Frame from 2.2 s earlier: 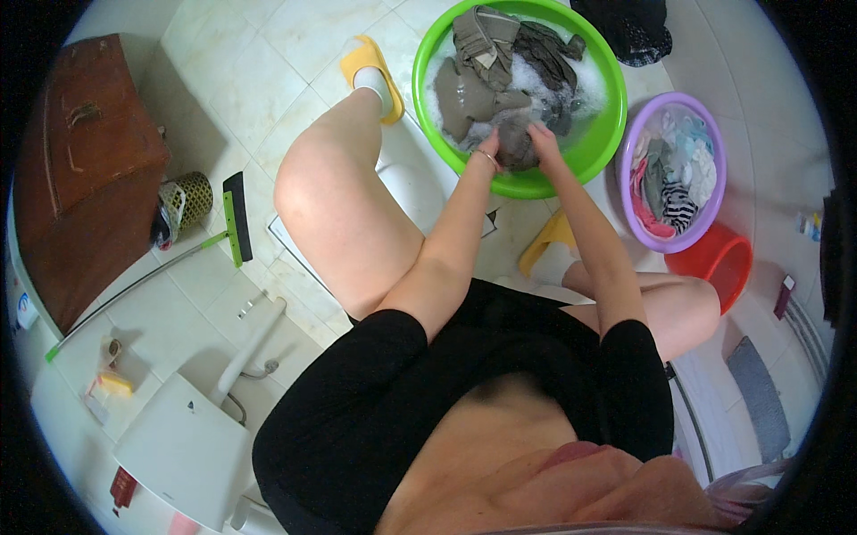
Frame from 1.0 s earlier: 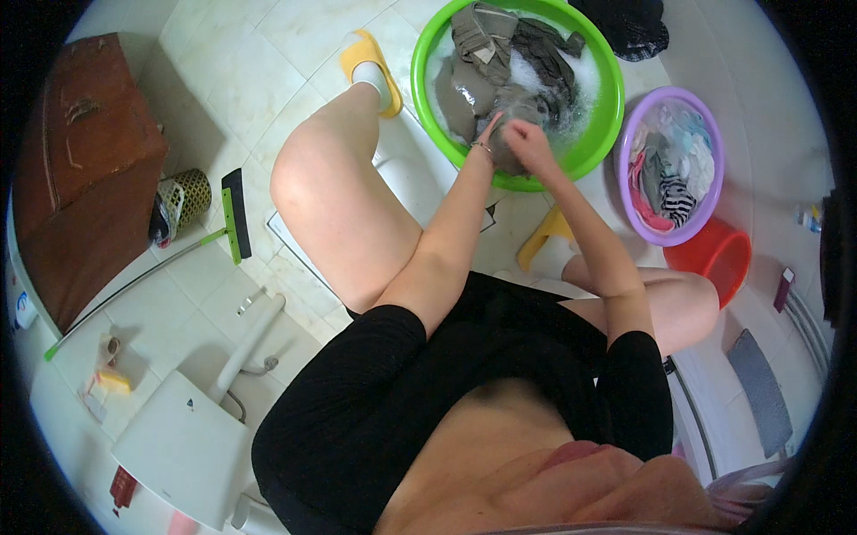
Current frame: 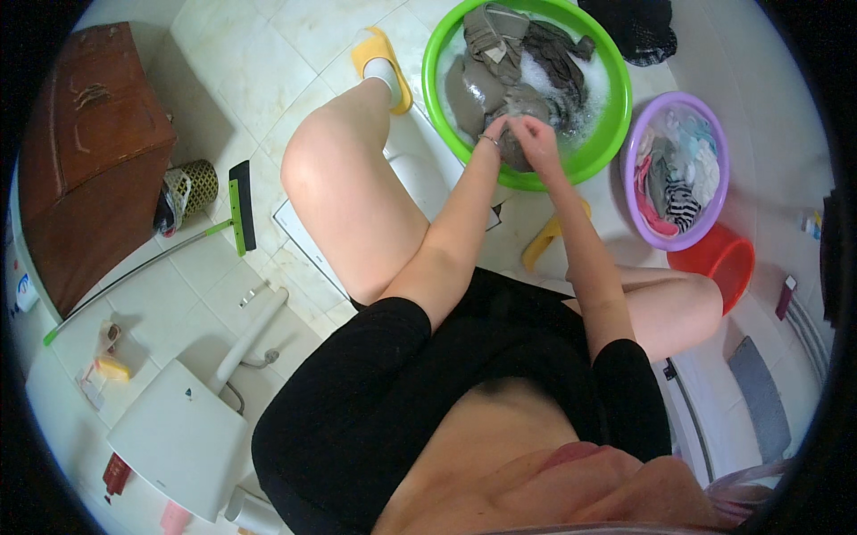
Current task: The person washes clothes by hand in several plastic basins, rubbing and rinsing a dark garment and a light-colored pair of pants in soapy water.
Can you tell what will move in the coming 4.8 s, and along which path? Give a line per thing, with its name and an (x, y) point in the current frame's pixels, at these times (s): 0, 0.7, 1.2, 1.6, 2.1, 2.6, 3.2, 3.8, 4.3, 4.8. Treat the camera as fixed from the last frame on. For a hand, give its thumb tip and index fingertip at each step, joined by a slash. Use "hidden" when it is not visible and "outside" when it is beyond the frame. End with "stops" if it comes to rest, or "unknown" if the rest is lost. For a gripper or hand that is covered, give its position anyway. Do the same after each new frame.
gray-olive pants: (514, 83) (546, 93) (510, 87) (537, 91) (562, 96) (557, 98) (576, 107) (569, 74) (541, 57) (572, 62)
left hand: (511, 109)/(528, 116) (600, 152)/(583, 148) (490, 85)/(509, 90) (534, 84)/(524, 77) (597, 57)/(608, 55) (566, 45)/(585, 48) (557, 16)/(583, 5) outside outside outside
right hand: (520, 121)/(513, 126) (581, 115)/(577, 111) (486, 130)/(490, 123) (558, 112)/(552, 117) (612, 75)/(619, 25) (577, 87)/(575, 53) (646, 52)/(657, 74) (643, 9)/(658, 19) (536, 36)/(532, 34) (648, 6)/outside

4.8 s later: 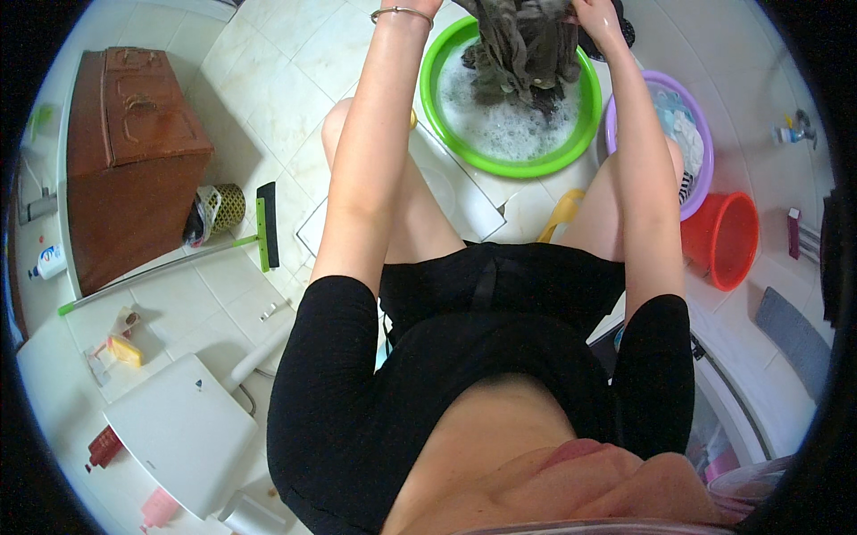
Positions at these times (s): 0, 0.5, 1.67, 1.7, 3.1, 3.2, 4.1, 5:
gray-olive pants: (522, 48) (503, 50) (497, 53) (498, 56) (493, 62) (491, 62) (499, 73) (513, 75)
left hand: outside outside outside outside (494, 107)/(505, 110) (496, 109)/(506, 109) (469, 118)/(479, 127) (495, 131)/(496, 137)
right hand: outside (525, 56)/(551, 30) (517, 70)/(521, 76) (509, 73)/(512, 84) (491, 112)/(493, 116) (502, 106)/(504, 110) (507, 134)/(517, 127) (535, 147)/(538, 145)

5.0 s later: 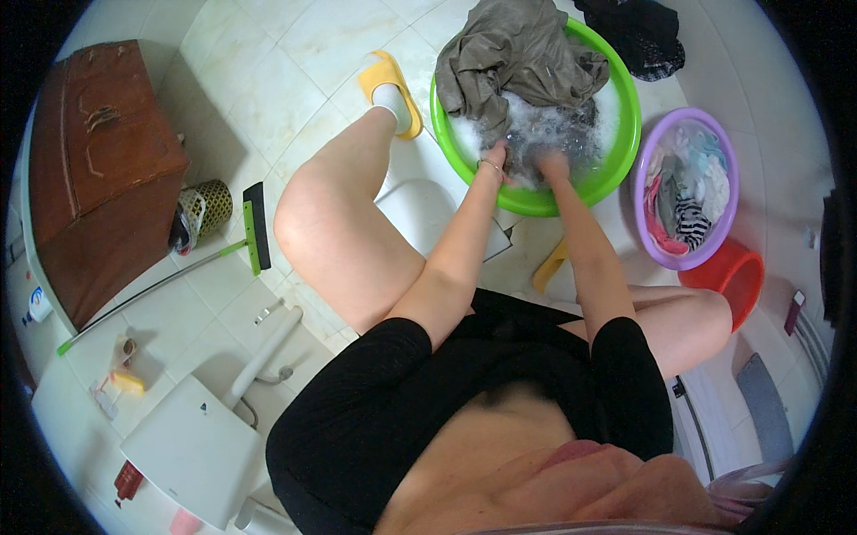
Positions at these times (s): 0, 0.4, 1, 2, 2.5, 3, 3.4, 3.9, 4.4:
left hand: (499, 140)/(499, 145) (501, 134)/(516, 135) (490, 134)/(476, 130) (506, 130)/(492, 146) (495, 116)/(502, 105) (525, 123)/(498, 102) (536, 102)/(539, 101) (502, 87)/(511, 90) (515, 127)/(497, 140)
right hand: (541, 157)/(544, 153) (495, 148)/(502, 145) (526, 147)/(535, 143) (527, 151)/(532, 151) (545, 116)/(562, 107) (548, 54)/(560, 48) (564, 82)/(563, 79) (554, 139)/(553, 143) (544, 147)/(548, 143)

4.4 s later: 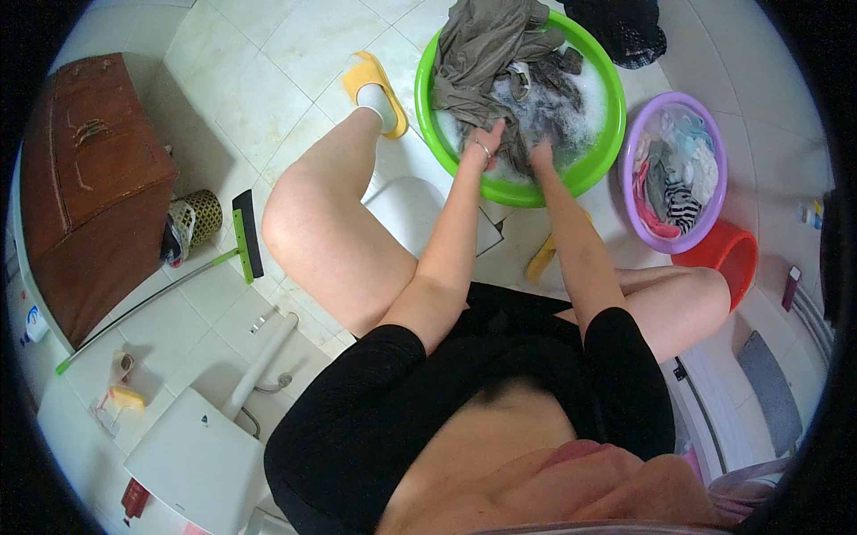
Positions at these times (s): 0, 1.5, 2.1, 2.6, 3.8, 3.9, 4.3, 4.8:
gray-olive pants: (501, 78) (492, 73) (486, 74) (490, 75) (501, 77) (497, 72) (497, 70) (502, 107)
left hand: (499, 122)/(482, 137) (506, 129)/(519, 132) (475, 122)/(489, 135) (493, 120)/(506, 122) (496, 126)/(504, 131) (513, 141)/(503, 140) (479, 122)/(463, 117) (489, 135)/(477, 109)
right hand: (529, 141)/(533, 136) (523, 105)/(525, 114) (498, 119)/(498, 119) (509, 113)/(516, 116) (511, 109)/(514, 117) (523, 106)/(530, 115) (482, 67)/(489, 55) (516, 130)/(511, 109)

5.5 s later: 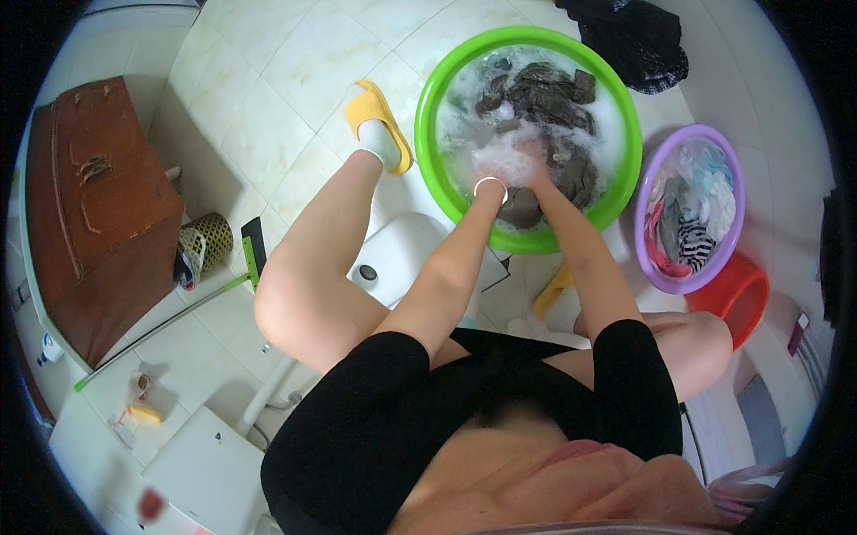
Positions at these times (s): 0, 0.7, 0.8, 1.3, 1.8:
gray-olive pants: (542, 127) (524, 141) (527, 144) (529, 122) (516, 128)
left hand: (507, 170)/(497, 164) (498, 154)/(491, 130) (504, 178)/(504, 154) (496, 190)/(493, 160) (497, 193)/(498, 182)
right hand: (500, 163)/(499, 141) (533, 188)/(529, 176) (548, 202)/(545, 186) (521, 185)/(513, 157) (553, 106)/(562, 100)

